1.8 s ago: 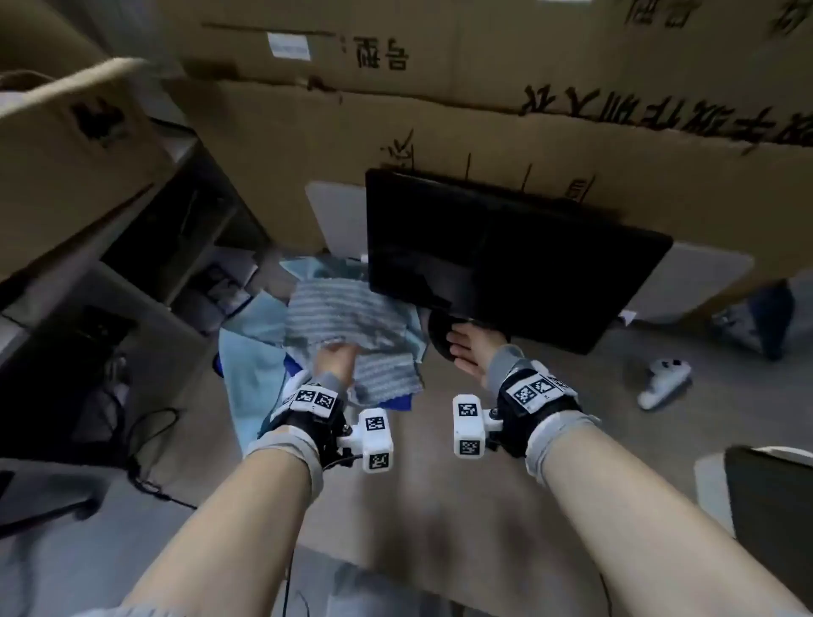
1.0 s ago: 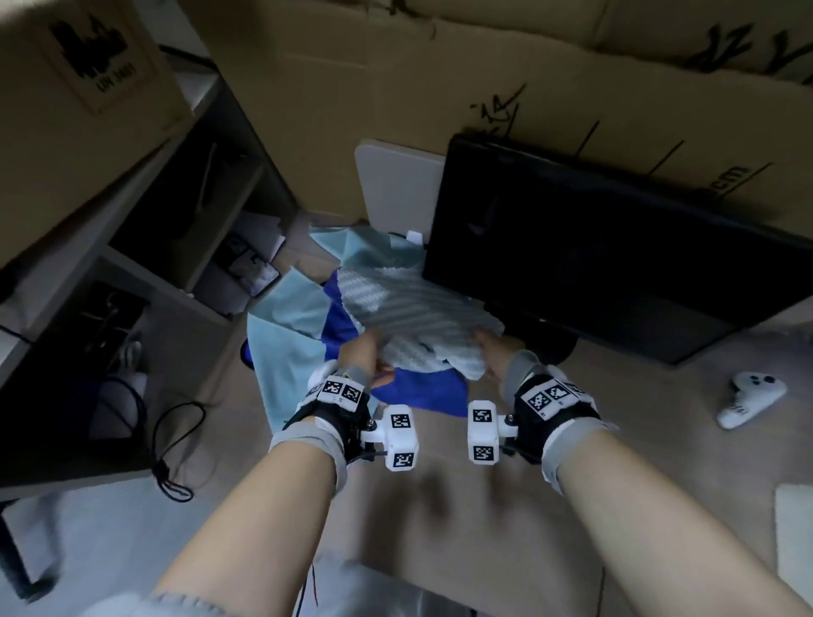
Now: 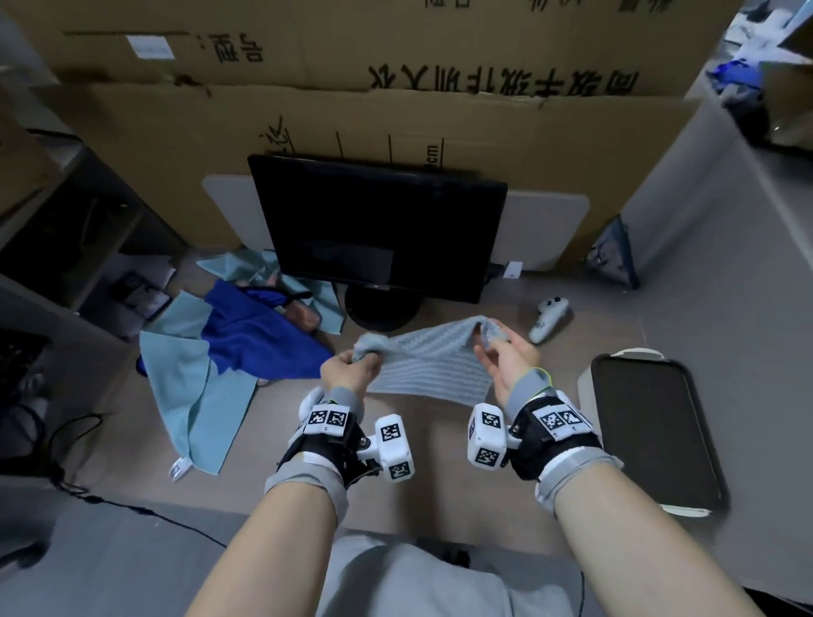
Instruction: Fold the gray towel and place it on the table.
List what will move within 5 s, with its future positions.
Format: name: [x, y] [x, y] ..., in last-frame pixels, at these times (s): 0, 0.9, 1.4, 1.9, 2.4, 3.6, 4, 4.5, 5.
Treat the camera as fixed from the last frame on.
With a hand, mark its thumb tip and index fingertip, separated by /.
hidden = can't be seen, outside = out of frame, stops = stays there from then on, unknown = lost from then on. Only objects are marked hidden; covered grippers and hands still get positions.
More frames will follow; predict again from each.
gray striped towel: [429, 361] [418, 244] [431, 415] [431, 428] [431, 422] [432, 419] [433, 420] [432, 416] [390, 410]
left hand: [382, 357]/[374, 358] [331, 218]/[323, 246] [360, 409]/[362, 416] [369, 395]/[373, 406] [368, 381]/[370, 390] [370, 436]/[380, 436] [409, 423]/[414, 430] [423, 423]/[428, 418] [372, 398]/[376, 402]
right hand: [484, 347]/[485, 327] [514, 224]/[505, 257] [496, 415]/[495, 425] [493, 413]/[493, 426] [496, 402]/[504, 411] [477, 447]/[462, 454] [482, 418]/[487, 443] [467, 409]/[479, 406] [397, 396]/[408, 387]

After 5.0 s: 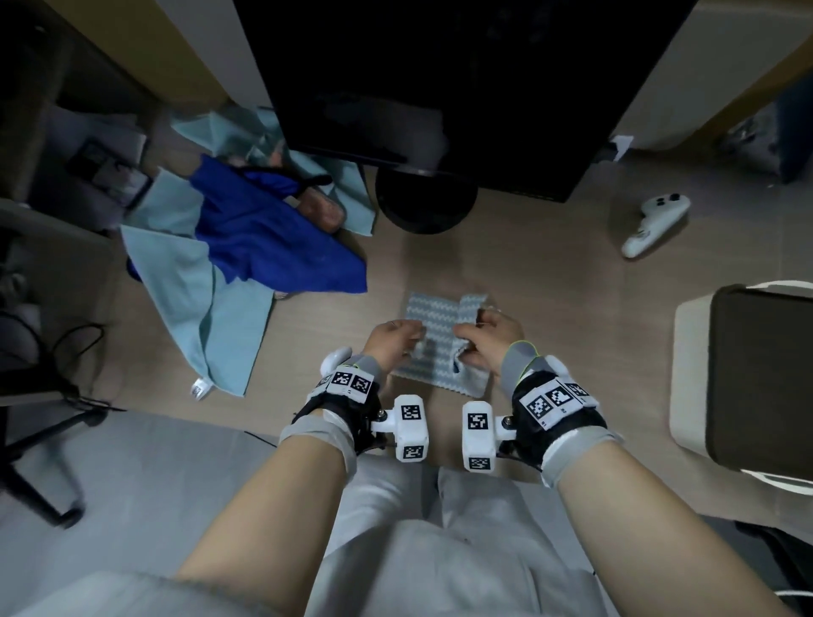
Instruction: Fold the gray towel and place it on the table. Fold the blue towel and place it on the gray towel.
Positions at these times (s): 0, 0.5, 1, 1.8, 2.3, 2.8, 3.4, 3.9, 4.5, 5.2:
gray striped towel: [442, 341] [440, 340] [462, 329] [534, 268] stops
plain blue towel: [269, 238] [269, 238] [269, 238] [269, 238] [269, 238] [269, 238] [262, 222] [252, 217] [333, 259] [433, 320]
left hand: [419, 326]/[424, 329] [420, 335]/[409, 331] [433, 334]/[425, 325] [504, 271]/[508, 272] [379, 276]/[381, 277] [197, 314]/[208, 308] [217, 266]/[219, 253] [257, 269]/[259, 251] [301, 255]/[309, 253] [388, 308]/[394, 322]
right hand: [454, 331]/[468, 318] [465, 319]/[463, 329] [467, 326]/[477, 340] [556, 283]/[552, 278] [455, 293]/[449, 284] [266, 321]/[261, 305] [294, 275]/[301, 270] [289, 241]/[290, 238] [350, 231]/[359, 240] [476, 287]/[473, 299]

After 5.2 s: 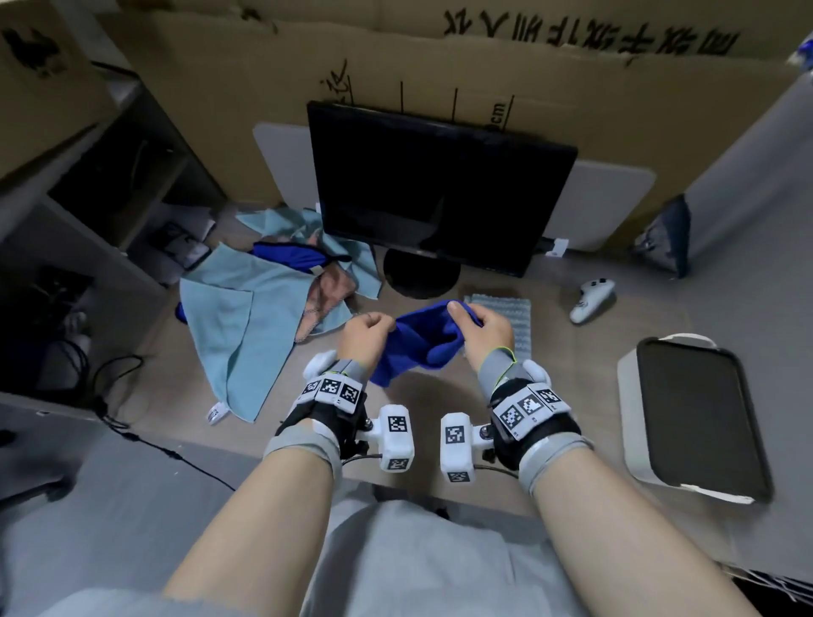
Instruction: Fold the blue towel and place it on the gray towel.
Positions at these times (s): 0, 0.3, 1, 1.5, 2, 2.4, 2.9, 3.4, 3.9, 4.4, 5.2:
plain blue towel: [422, 338] [440, 353] [426, 351] [487, 378] [515, 377] [477, 379] [442, 360] [427, 291] [425, 347] [410, 428] [412, 424]
left hand: [390, 324]/[394, 331] [422, 332]/[410, 301] [385, 316]/[389, 312] [480, 350]/[471, 324] [496, 369]/[475, 376] [407, 352]/[411, 333] [361, 310]/[361, 311] [338, 231]/[342, 244] [337, 327]/[342, 332] [338, 401]/[339, 412] [347, 368]/[348, 377]
right hand: [452, 304]/[450, 313] [427, 309]/[431, 310] [461, 321]/[459, 315] [508, 324]/[509, 322] [549, 341]/[552, 341] [524, 379]/[529, 370] [520, 334]/[526, 348] [538, 269]/[535, 261] [523, 347]/[516, 356] [495, 441]/[487, 452] [484, 410]/[493, 413]

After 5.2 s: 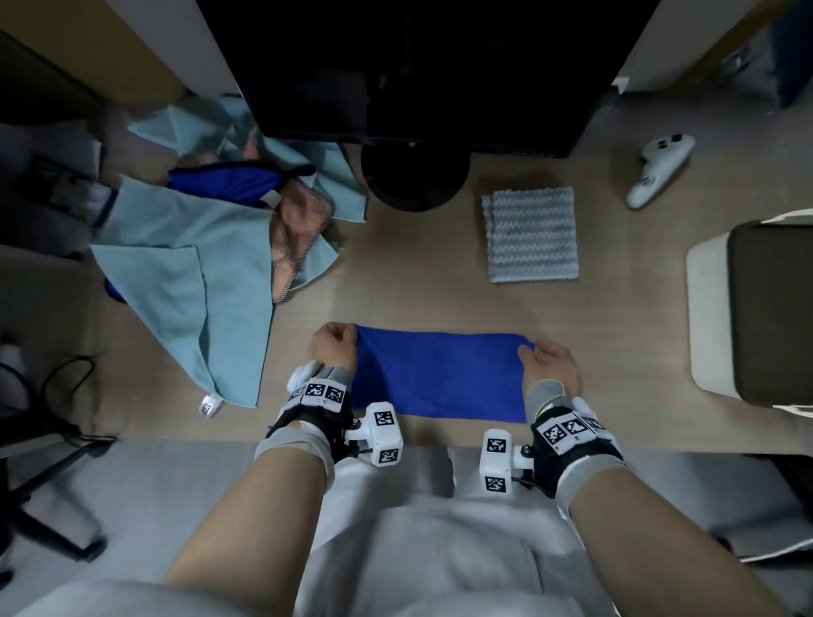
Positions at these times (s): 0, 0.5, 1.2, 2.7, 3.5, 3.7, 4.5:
plain blue towel: [440, 373] [444, 367] [458, 383] [399, 371] [489, 328] [508, 296] [537, 229]
left hand: [349, 325]/[353, 332] [365, 343]/[365, 346] [413, 390]/[417, 377] [369, 371]/[359, 366] [463, 287]/[475, 323] [492, 270]/[488, 292] [508, 232]/[497, 215]
right hand: [525, 347]/[534, 345] [509, 359]/[525, 355] [514, 391]/[523, 398] [402, 361]/[419, 367] [505, 294]/[493, 296] [528, 262]/[519, 264] [576, 203]/[572, 204]

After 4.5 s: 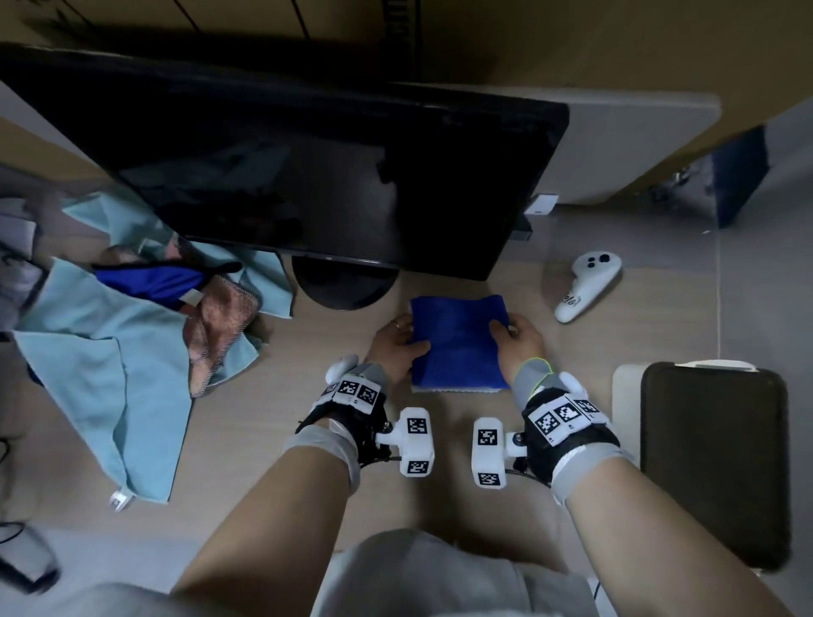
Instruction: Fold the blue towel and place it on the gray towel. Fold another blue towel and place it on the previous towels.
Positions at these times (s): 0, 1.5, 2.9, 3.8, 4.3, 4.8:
blue towel with black trim: [150, 282] [150, 282] [154, 295] [229, 457] [222, 430] [278, 417]
large light blue cloth: [112, 371] [112, 371] [199, 318] [286, 397] [221, 315] [221, 313]
pinkish-brown cloth: [217, 324] [217, 324] [217, 324] [200, 328] hidden hidden
left hand: [426, 349]/[420, 325] [266, 430]/[260, 416] [137, 327]/[124, 345] [217, 429]/[201, 434] [114, 340]/[85, 266] [231, 407]/[209, 396]
right hand: [495, 323]/[495, 319] [344, 409]/[342, 415] [156, 298]/[175, 316] [214, 429]/[213, 434] [230, 381]/[179, 375] [353, 406]/[329, 395]

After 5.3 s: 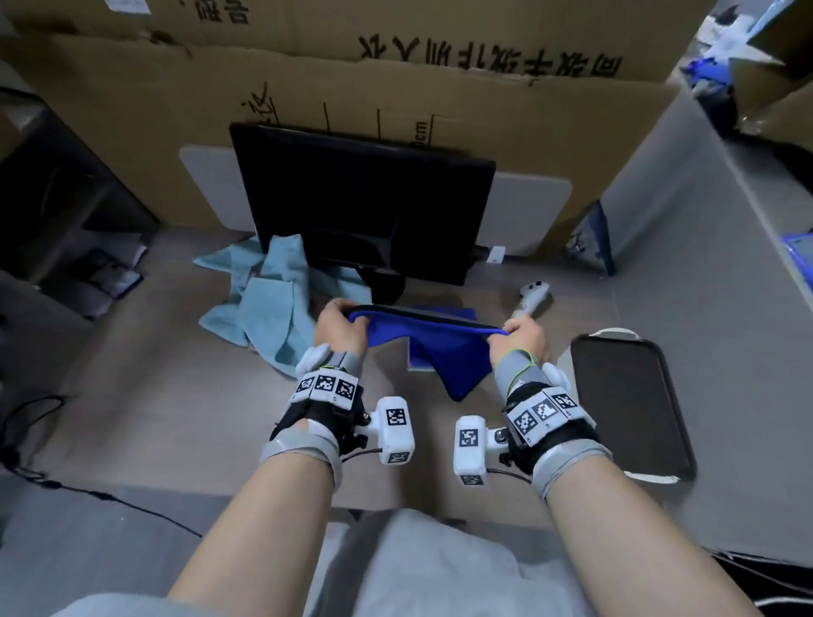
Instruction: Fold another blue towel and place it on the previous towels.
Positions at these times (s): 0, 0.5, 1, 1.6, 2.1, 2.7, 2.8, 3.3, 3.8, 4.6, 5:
blue towel with black trim: [434, 343] [429, 376] [421, 343] [407, 424] [419, 406] [421, 399] [420, 400] [420, 402] [448, 386] [394, 384] [391, 389]
left hand: [364, 315]/[360, 305] [336, 345]/[328, 341] [330, 322]/[335, 317] [336, 416]/[338, 418] [359, 369]/[361, 369] [359, 363]/[358, 364] [360, 363]/[357, 360] [391, 395]/[396, 396] [442, 397]/[447, 392] [363, 380]/[363, 382] [361, 381]/[366, 385]
right hand: [493, 334]/[497, 328] [488, 353]/[492, 361] [512, 331]/[510, 320] [477, 444]/[483, 453] [487, 409]/[486, 421] [488, 396]/[484, 408] [485, 397]/[491, 400] [465, 405]/[485, 409] [476, 389]/[478, 385] [380, 391]/[381, 384] [393, 378]/[417, 396]

